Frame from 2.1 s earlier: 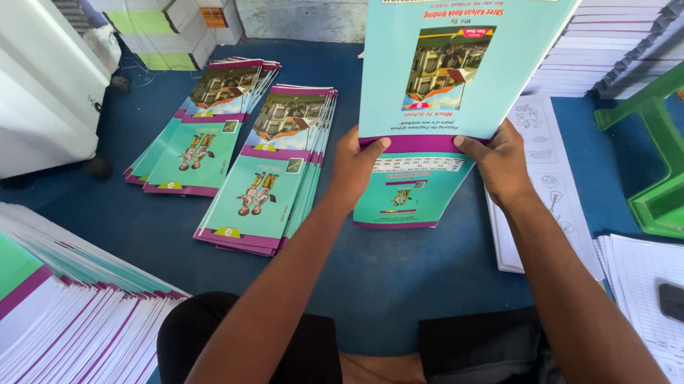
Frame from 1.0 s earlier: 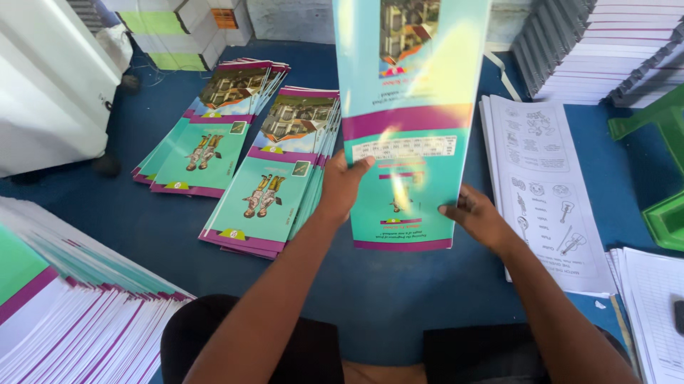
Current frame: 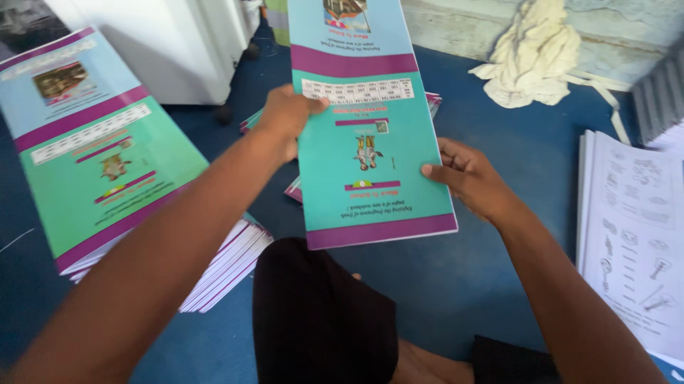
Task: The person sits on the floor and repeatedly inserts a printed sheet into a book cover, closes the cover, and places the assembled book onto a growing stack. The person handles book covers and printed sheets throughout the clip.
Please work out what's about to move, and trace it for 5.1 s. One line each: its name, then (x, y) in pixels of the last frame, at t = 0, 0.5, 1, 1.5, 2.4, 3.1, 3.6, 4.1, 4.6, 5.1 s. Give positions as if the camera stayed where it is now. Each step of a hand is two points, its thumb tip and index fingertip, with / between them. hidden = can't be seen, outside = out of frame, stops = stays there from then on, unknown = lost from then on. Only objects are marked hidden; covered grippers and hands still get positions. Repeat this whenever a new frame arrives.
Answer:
teal and purple assembled book: (356, 66) (198, 52) (48, 63) outside (38, 120) (46, 119) (61, 116) (210, 165) stops
left hand: (327, 102)/(331, 93) (169, 83)/(172, 75) (19, 94)/(22, 87) outside (14, 150)/(9, 150) (28, 153)/(3, 145) (42, 146)/outside (176, 56)/(158, 23) (371, 90)/(367, 94) (387, 177)/(388, 167)
right hand: (424, 168)/(414, 145) (293, 138)/(288, 122) (169, 159)/(173, 148) (126, 158)/(133, 148) (145, 167)/(149, 158) (149, 171)/(151, 142) (163, 142)/(190, 127) (307, 135)/(317, 127) (433, 165)/(439, 157) (495, 216)/(500, 209)

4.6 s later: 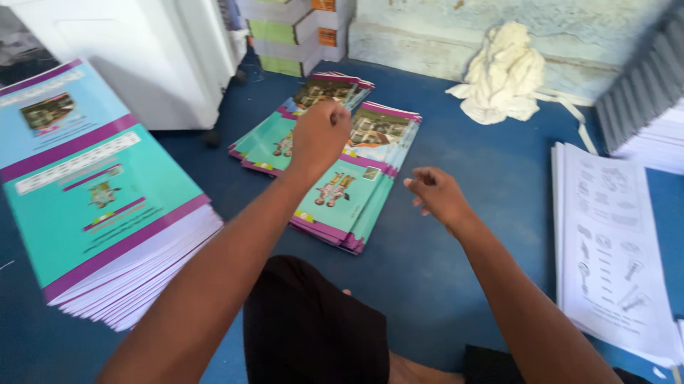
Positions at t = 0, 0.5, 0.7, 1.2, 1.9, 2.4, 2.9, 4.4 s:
teal and purple book cover: (358, 161) (358, 161) (358, 161) (358, 161) (362, 164) (427, 140) (469, 179) (464, 199)
left hand: (345, 115)/(342, 120) (367, 195)/(369, 185) (366, 208)/(364, 198) (373, 233)/(355, 213) (376, 214)/(375, 209) (418, 197)/(417, 186) (436, 204)/(445, 203) (483, 292)/(472, 254)
right hand: (408, 182)/(415, 174) (471, 226)/(476, 219) (483, 245)/(488, 237) (552, 251)/(517, 254) (561, 253)/(517, 254) (553, 248)/(520, 254) (543, 248)/(511, 256) (529, 250)/(515, 246)

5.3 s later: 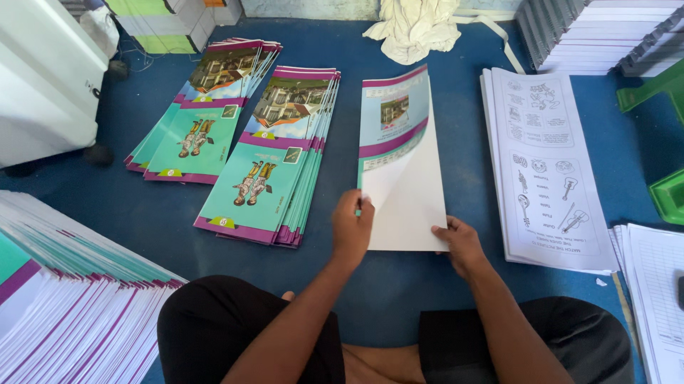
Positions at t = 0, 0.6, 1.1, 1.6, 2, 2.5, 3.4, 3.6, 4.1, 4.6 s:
teal and purple book cover: (398, 155) (372, 162) (380, 166) (387, 161) (388, 160) (388, 161) (382, 158) (386, 159) stops
bundle of white printed sheets: (543, 155) (543, 155) (543, 155) (543, 155) (543, 155) (541, 157) (532, 158) (533, 158) (527, 160) (520, 160)
left hand: (368, 199)/(367, 198) (316, 212)/(301, 173) (310, 207)/(295, 190) (305, 212)/(295, 195) (309, 210)/(296, 191) (307, 213)/(296, 195) (320, 193)/(321, 180) (324, 194)/(326, 180) stops
right hand: (433, 227)/(435, 221) (442, 228)/(458, 209) (451, 238)/(464, 217) (453, 241)/(462, 228) (468, 216)/(478, 205) (501, 224)/(514, 210) (506, 218)/(514, 205) (503, 218)/(511, 220) (526, 222)/(574, 230) (520, 222)/(550, 236)

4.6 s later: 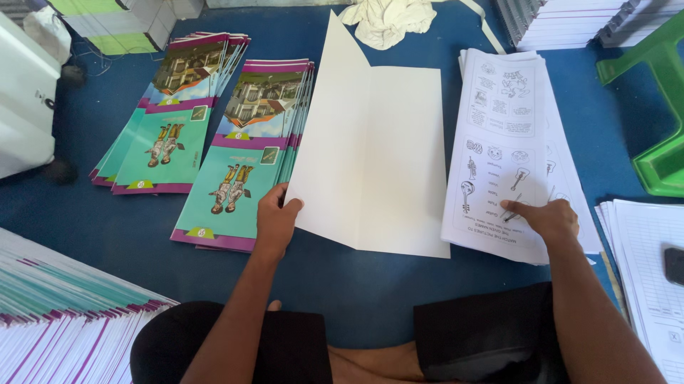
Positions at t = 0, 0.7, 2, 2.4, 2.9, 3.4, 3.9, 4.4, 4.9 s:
teal and purple book cover: (364, 155) (362, 154) (359, 151) (359, 164) (395, 125) (401, 125) (402, 127) (397, 131) (392, 139)
bundle of white printed sheets: (502, 144) (497, 141) (431, 139) (403, 137) (437, 137) hidden hidden hidden hidden
left hand: (299, 201)/(301, 188) (299, 202)/(302, 188) (325, 197)/(326, 182) (348, 194)/(352, 181) (353, 217)/(350, 208) (354, 212)/(361, 202) (354, 212)/(361, 204) (363, 218)/(362, 210) (353, 218)/(358, 212)
right hand: (505, 209)/(537, 220) (522, 192)/(533, 192) (458, 185)/(458, 169) (431, 183)/(431, 166) (430, 183)/(427, 165) (432, 181)/(429, 169) (434, 182)/(430, 173) (431, 192)/(427, 185) (445, 173)/(435, 188)

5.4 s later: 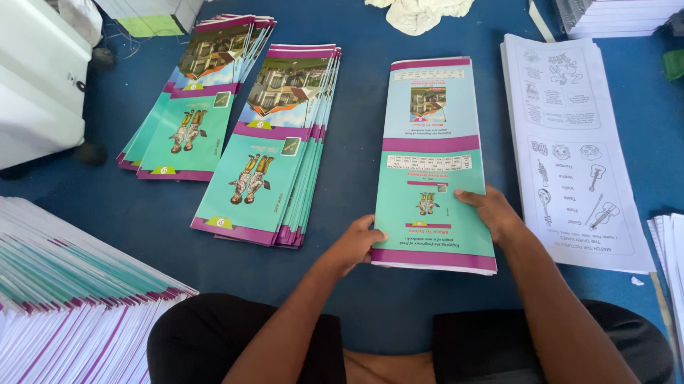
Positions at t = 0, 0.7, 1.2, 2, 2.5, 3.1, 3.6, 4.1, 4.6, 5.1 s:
teal and purple book cover: (431, 145) (429, 115) (450, 134) (436, 146) (434, 143) (433, 130) (410, 81) (274, 101) outside outside
left hand: (385, 233)/(388, 223) (372, 104)/(377, 104) (389, 109)/(395, 93) (389, 136)/(385, 113) (393, 141)/(396, 125) (373, 187)/(371, 171) (355, 173)/(360, 160) (233, 183)/(245, 165) outside outside
right hand: (456, 193)/(459, 185) (463, 192)/(459, 175) (494, 138)/(496, 109) (486, 138)/(498, 101) (488, 141)/(487, 108) (458, 191)/(458, 175) (460, 192)/(454, 174) (360, 195)/(349, 177) (137, 206)/(122, 177) outside

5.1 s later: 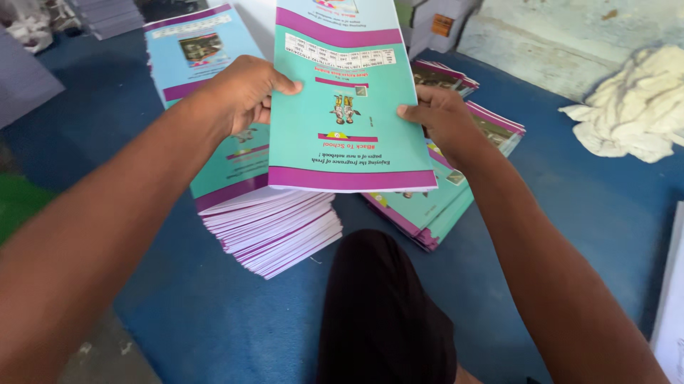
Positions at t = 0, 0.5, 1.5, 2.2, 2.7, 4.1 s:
teal and purple book cover: (339, 37) (239, 38) (200, 67) (200, 71) (202, 70) (281, 80)
left hand: (301, 86)/(302, 83) (221, 93)/(224, 93) (194, 121)/(191, 124) (194, 125)/(190, 111) (195, 128)/(187, 118) (518, 187)/(509, 161)
right hand: (400, 110)/(389, 99) (323, 99)/(317, 89) (282, 108)/(276, 102) (280, 108)/(279, 95) (283, 112)/(288, 110) (584, 192)/(560, 198)

